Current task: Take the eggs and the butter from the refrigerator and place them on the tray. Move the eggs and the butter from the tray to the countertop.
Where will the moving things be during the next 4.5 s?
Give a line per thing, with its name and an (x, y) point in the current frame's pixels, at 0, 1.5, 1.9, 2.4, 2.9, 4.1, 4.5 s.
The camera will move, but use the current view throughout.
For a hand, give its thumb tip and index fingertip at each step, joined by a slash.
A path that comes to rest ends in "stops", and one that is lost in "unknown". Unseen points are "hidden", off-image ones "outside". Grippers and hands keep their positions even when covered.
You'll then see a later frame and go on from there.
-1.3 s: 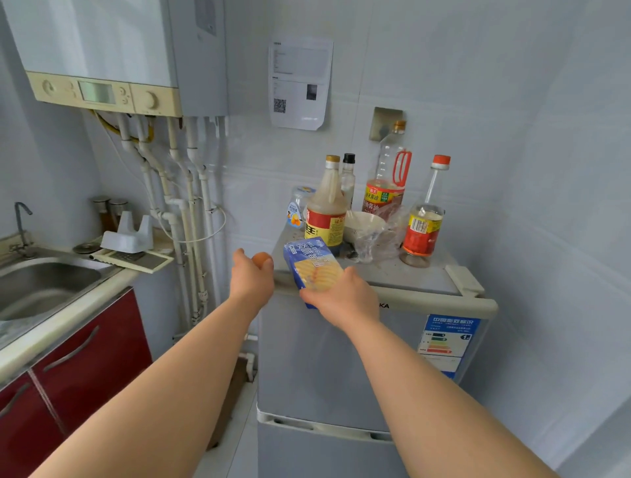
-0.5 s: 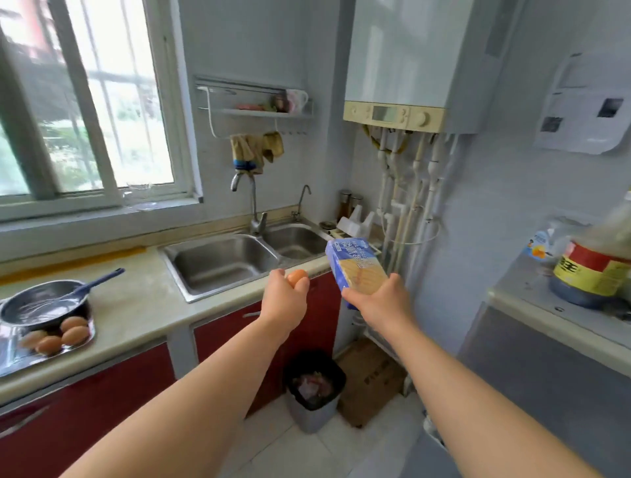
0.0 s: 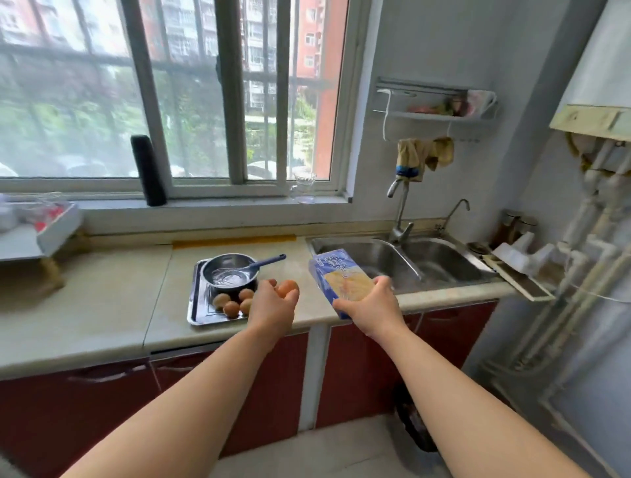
blue and yellow butter box: (342, 279) (241, 279) (240, 279) (225, 274) (202, 273) (214, 278) (212, 271)
brown egg: (288, 289) (211, 301) (214, 307) stops
steel mixing bowl: (231, 273) (231, 273) (231, 273) (231, 273) (231, 273) (275, 273) (289, 276)
whisk with blue handle: (250, 267) (250, 267) (250, 267) (250, 267) (250, 267) (291, 266) (307, 269)
left hand: (298, 290)/(279, 285) (216, 305)/(205, 300) (218, 307)/(207, 306) (197, 273)/(203, 280) (180, 269)/(188, 269) (202, 282)/(202, 285) (233, 267)/(227, 269)
right hand: (333, 302)/(367, 285) (246, 285)/(256, 267) (247, 286)/(255, 265) (234, 282)/(240, 260) (223, 271)/(247, 262) (291, 277)/(296, 281) (309, 279)/(312, 284)

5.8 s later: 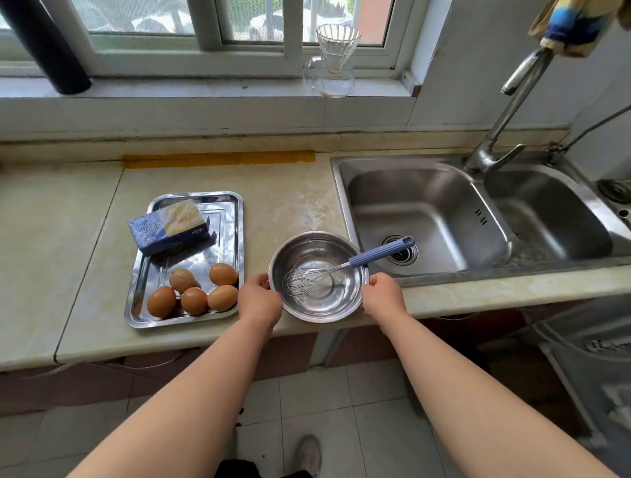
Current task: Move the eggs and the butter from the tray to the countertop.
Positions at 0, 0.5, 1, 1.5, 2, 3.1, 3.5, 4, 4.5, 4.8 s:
brown egg: (162, 302) (162, 302) (162, 302) (166, 294) (158, 255) (319, 221) (319, 214) stops
brown egg: (223, 275) (223, 275) (223, 275) (220, 273) (227, 248) (336, 226) stops
left hand: (278, 296)/(272, 278) (256, 280)/(247, 266) (167, 298)/(162, 279) (169, 302)/(166, 283) (162, 257)/(159, 249) (326, 226)/(322, 219) (321, 217)/(317, 214) (323, 215)/(320, 224) (321, 217)/(320, 224) (316, 214)/(314, 222)
right hand: (371, 289)/(362, 290) (360, 259)/(355, 265) (242, 281)/(235, 267) (219, 275)/(224, 255) (221, 252)/(230, 243) (333, 224)/(337, 229) (332, 226)/(339, 230) (334, 223)/(339, 226) (334, 226)/(341, 225) (334, 225)/(342, 219)

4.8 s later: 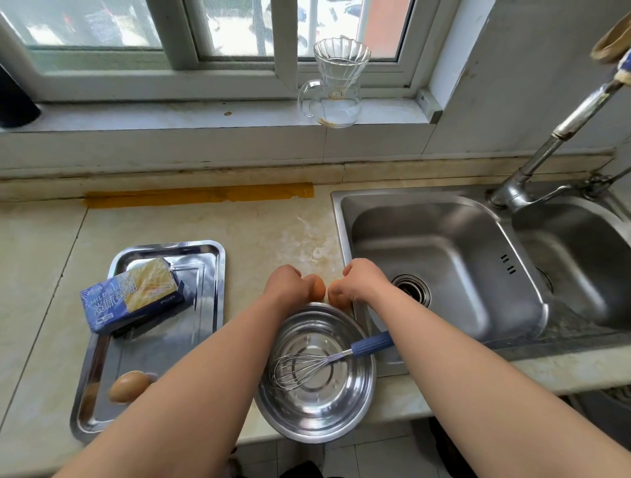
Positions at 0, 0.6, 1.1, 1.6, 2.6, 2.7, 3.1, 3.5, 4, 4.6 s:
brown egg: (314, 289) (283, 300) (253, 312) (253, 312) (253, 312) (253, 312) (288, 303) (318, 298) stops
brown egg: (164, 399) (164, 399) (164, 399) (166, 396) (248, 290) (255, 287) (279, 284) (293, 279) (305, 282) (313, 282)
brown egg: (195, 396) (195, 396) (195, 396) (192, 388) (315, 268) (321, 265) (331, 264) (334, 266) stops
left hand: (312, 279)/(310, 291) (212, 303)/(210, 310) (152, 413)/(154, 368) (176, 409)/(160, 381) (261, 289)/(250, 296) (270, 284)/(257, 292) (289, 282)/(281, 289) (305, 282)/(291, 274) (311, 279)/(297, 276) (313, 276)/(302, 275)
right hand: (335, 294)/(345, 280) (253, 306)/(269, 284) (185, 404)/(193, 364) (178, 408)/(195, 370) (312, 269)/(316, 266) (321, 264)/(323, 266) (331, 263)/(333, 267) (331, 265)/(334, 267) (324, 272)/(330, 268) (333, 265)/(336, 268)

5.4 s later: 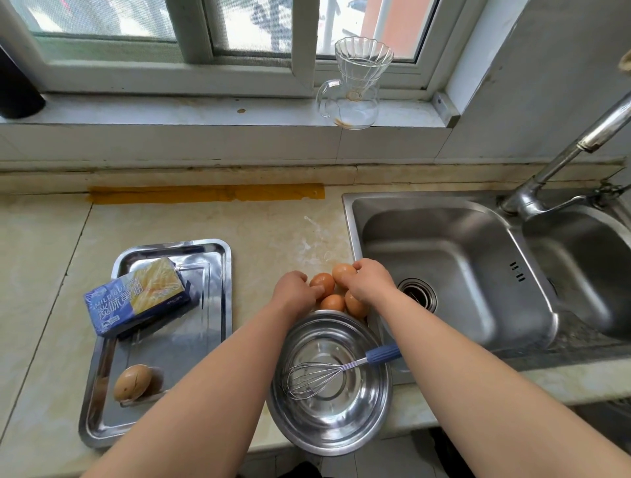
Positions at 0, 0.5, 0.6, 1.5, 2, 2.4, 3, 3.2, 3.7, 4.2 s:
blue and yellow butter box: (137, 297) (137, 297) (137, 297) (137, 297) (140, 293) (156, 289) (275, 275) (279, 275) (285, 277) (284, 280)
pale brown egg: (132, 382) (132, 382) (132, 382) (129, 382) (173, 332) (230, 295) (321, 250) (324, 251) (321, 256) (322, 259)
left hand: (323, 286)/(305, 279) (307, 283)/(294, 273) (293, 286)/(284, 277) (86, 356)/(87, 338) (121, 324)/(100, 279) (157, 311)/(132, 270) (296, 287)/(255, 265) (306, 287)/(255, 247) (312, 292)/(258, 248) (309, 296)/(255, 248)
right hand: (344, 270)/(348, 276) (345, 270)/(356, 251) (334, 274)/(346, 250) (113, 406)/(135, 354) (163, 348)/(175, 317) (216, 309)/(231, 283) (315, 259)/(326, 237) (320, 259)/(326, 239) (320, 253)/(321, 239) (321, 257)/(325, 235)

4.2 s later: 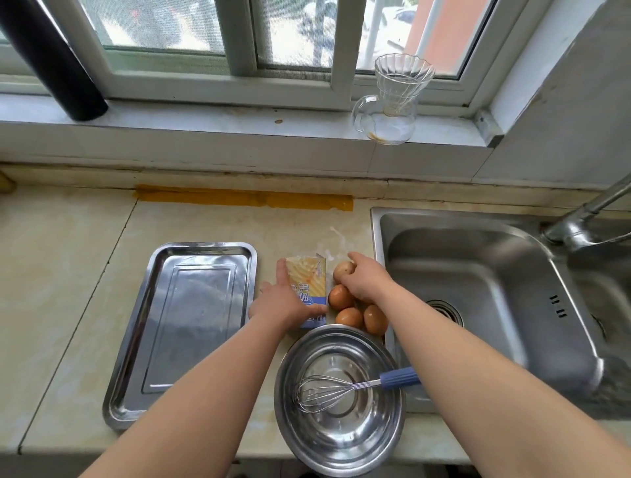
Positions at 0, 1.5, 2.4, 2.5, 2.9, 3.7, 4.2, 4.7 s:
rectangular steel tray: (186, 329) (162, 342) (135, 342) (134, 340) (138, 334) (64, 328) (30, 340) (22, 353)
left hand: (327, 308)/(280, 255) (108, 371)/(112, 358) (58, 410)/(38, 395) (61, 411)/(36, 395) (57, 396)/(39, 381) outside outside outside
right hand: (344, 270)/(350, 248) (206, 372)/(220, 364) (203, 329)/(234, 304) (206, 322)/(232, 298) (225, 309)/(247, 292) (147, 337)/(180, 331) (106, 382)/(142, 366) (96, 402)/(133, 382)

